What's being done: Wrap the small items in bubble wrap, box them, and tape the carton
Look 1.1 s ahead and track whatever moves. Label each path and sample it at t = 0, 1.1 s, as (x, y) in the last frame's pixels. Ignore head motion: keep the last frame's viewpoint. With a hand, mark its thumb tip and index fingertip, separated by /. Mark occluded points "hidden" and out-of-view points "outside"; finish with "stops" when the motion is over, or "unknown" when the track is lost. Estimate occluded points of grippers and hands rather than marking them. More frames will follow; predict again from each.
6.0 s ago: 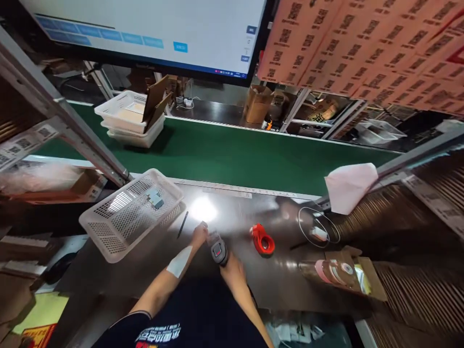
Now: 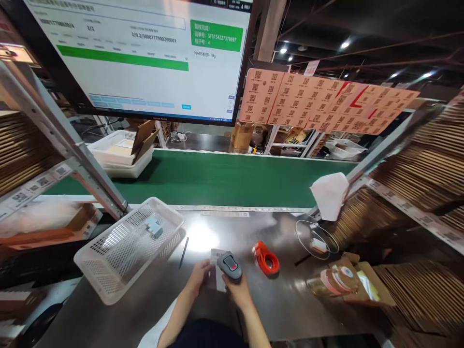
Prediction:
gray handheld barcode scanner: (230, 266) (226, 289)
small white paper slip: (217, 270) (211, 260)
right hand: (223, 276)/(225, 270) (231, 306)/(227, 295)

